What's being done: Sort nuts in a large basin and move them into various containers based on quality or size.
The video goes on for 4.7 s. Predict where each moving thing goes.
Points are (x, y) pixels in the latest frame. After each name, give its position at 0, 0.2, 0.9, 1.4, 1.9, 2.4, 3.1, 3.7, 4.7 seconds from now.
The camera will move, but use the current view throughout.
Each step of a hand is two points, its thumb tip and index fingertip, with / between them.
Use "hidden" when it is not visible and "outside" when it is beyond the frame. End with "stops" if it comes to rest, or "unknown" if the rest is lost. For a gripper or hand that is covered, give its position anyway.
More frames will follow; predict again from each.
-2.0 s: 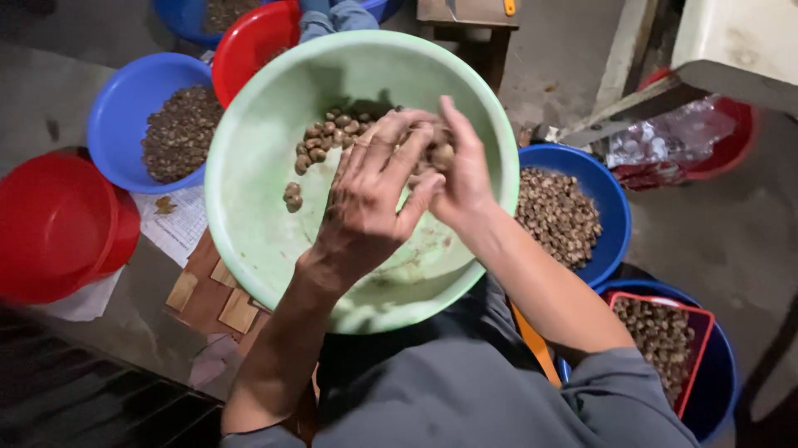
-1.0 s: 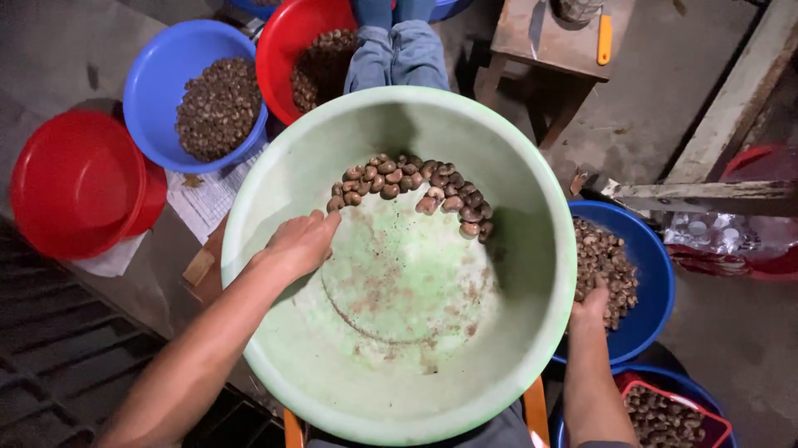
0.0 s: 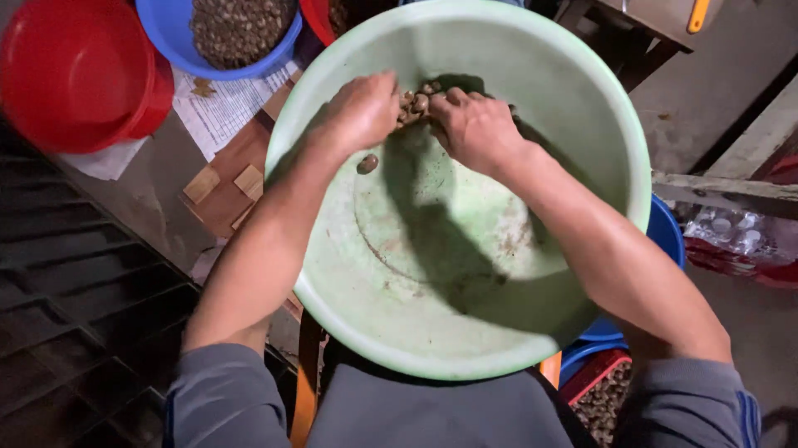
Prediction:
handful of brown nuts: hidden hidden hidden hidden hidden hidden (435, 132) (424, 122) (733, 156)
left hand: (390, 96)/(386, 100) (381, 122)/(379, 117) (402, 70)/(397, 80) (403, 146)/(384, 136) (381, 143)/(378, 134) (382, 133)/(379, 115) (382, 141)/(375, 130) (443, 126)/(442, 102) (431, 181)/(423, 144)
right hand: (436, 125)/(441, 107) (439, 133)/(441, 118) (448, 107)/(448, 79) (428, 126)/(432, 112) (423, 95)/(425, 108) (417, 127)/(412, 107) (434, 90)/(434, 111) (447, 76)/(411, 111) (789, 109)/(743, 126)

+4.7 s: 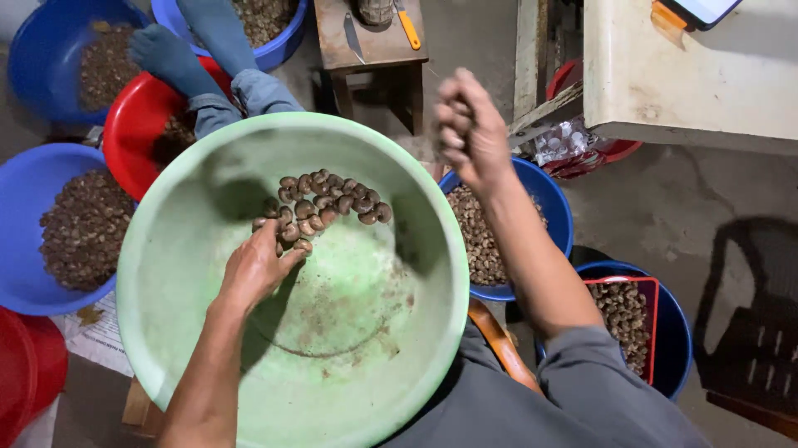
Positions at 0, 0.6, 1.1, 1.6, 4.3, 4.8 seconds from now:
handful of brown nuts: (459, 122) (506, 202) hidden hidden hidden hidden
left hand: (304, 253)/(281, 228) (307, 252)/(298, 234) (266, 236)/(260, 227) (251, 280)/(234, 270) (227, 267)/(230, 263) (236, 258)/(231, 248)
right hand: (462, 76)/(448, 100) (491, 192)/(519, 186) (284, 208)/(269, 181) (282, 247)/(268, 238) (561, 12)/outside (289, 230)/(275, 216)

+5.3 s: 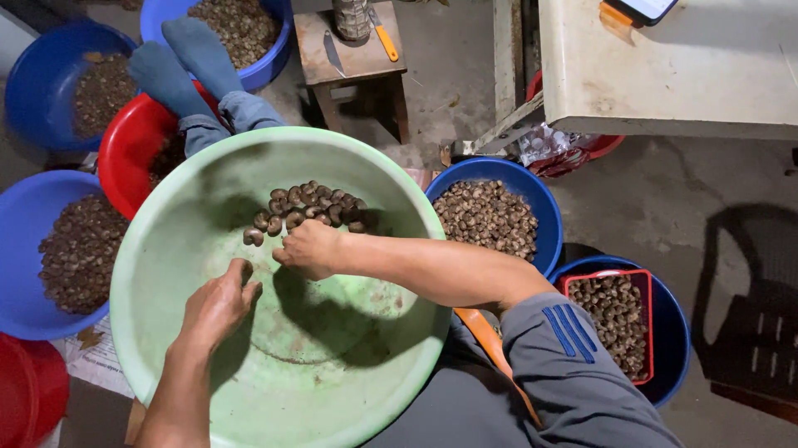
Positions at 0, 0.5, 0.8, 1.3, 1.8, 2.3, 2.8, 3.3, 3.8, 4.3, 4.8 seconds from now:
handful of brown nuts: hidden hidden hidden hidden (278, 217) (267, 228) (275, 242) (274, 222) (284, 204) (292, 210) (277, 226)
left hand: (255, 288)/(248, 275) (257, 270)/(253, 246) (266, 276)/(261, 262) (262, 266)/(263, 245) (269, 253)/(266, 233) (265, 236)/(260, 227) (261, 230)/(258, 215) (240, 229)/(240, 212) (270, 252)/(272, 232) (262, 245)/(255, 234) (245, 225)/(220, 198)
right hand: (295, 257)/(291, 252) (268, 217)/(276, 232) (295, 237)/(290, 214) (302, 239)/(300, 216) (279, 216)/(292, 219) (262, 207)/(268, 227) (259, 188)/(252, 221) (251, 200)/(263, 206) (253, 173)/(267, 182) (265, 182)/(271, 202) (251, 206)/(264, 222)

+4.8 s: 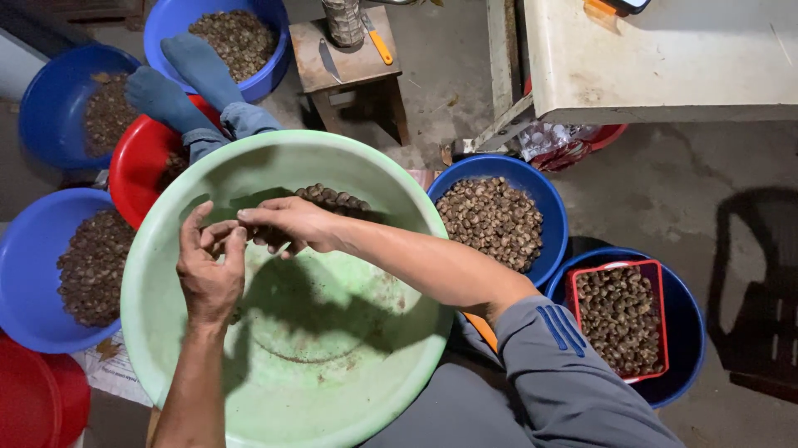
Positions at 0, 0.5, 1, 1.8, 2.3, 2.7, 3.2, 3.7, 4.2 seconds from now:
handful of brown nuts: (267, 233) (274, 214) (280, 213) hidden hidden hidden (285, 185) (291, 207) (310, 217)
left hand: (235, 233)/(209, 208) (252, 279)/(251, 249) (244, 285)/(230, 267) (245, 245)/(242, 247) (246, 231)/(241, 212) (261, 229)/(256, 215) (249, 230)/(239, 228) (256, 192)/(251, 161) (282, 213)/(241, 170)
right hand: (239, 214)/(254, 230) (246, 192)/(255, 202) (250, 192)/(260, 203) (289, 216)/(283, 212) (280, 223)/(282, 218) (267, 217)/(278, 225) (251, 149)/(254, 169) (277, 171)/(273, 201) (291, 179)/(292, 201)

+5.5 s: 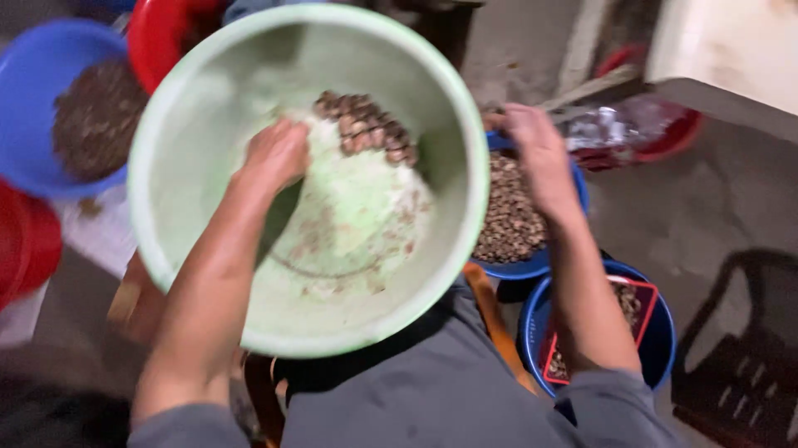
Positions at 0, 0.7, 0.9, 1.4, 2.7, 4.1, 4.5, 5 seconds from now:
handful of brown nuts: hidden hidden hidden hidden hidden (344, 117) (316, 88) (338, 95)
left hand: (302, 151)/(298, 142) (261, 107)/(268, 114) (278, 111)/(283, 101) (296, 122)/(280, 111) (301, 125)/(289, 109) (306, 107)/(301, 110) (331, 78)/(323, 73) (322, 75)/(319, 51)
right hand: (509, 131)/(503, 108) (440, 93)/(420, 32) (392, 54)/(375, 1) (336, 133)/(337, 119) (312, 113)/(309, 120) (343, 91)/(331, 110) (332, 61)/(314, 86) (338, 48)/(322, 84)

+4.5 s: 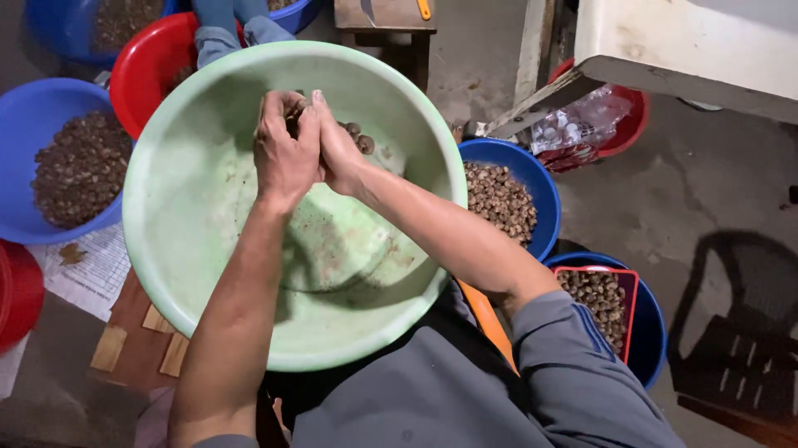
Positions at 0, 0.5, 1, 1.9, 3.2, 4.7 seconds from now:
handful of brown nuts: (297, 121) (318, 125) (410, 92) hidden hidden hidden
left hand: (310, 110)/(302, 107) (301, 108)/(298, 87) (317, 155)/(310, 126) (307, 155)/(313, 145) (285, 171)/(288, 161) (268, 202)/(268, 199)
right hand: (310, 96)/(295, 120) (315, 83)/(302, 116) (427, 58)/(410, 70) (500, 141)/(513, 130) (329, 83)/(318, 90) (351, 126)/(364, 120)

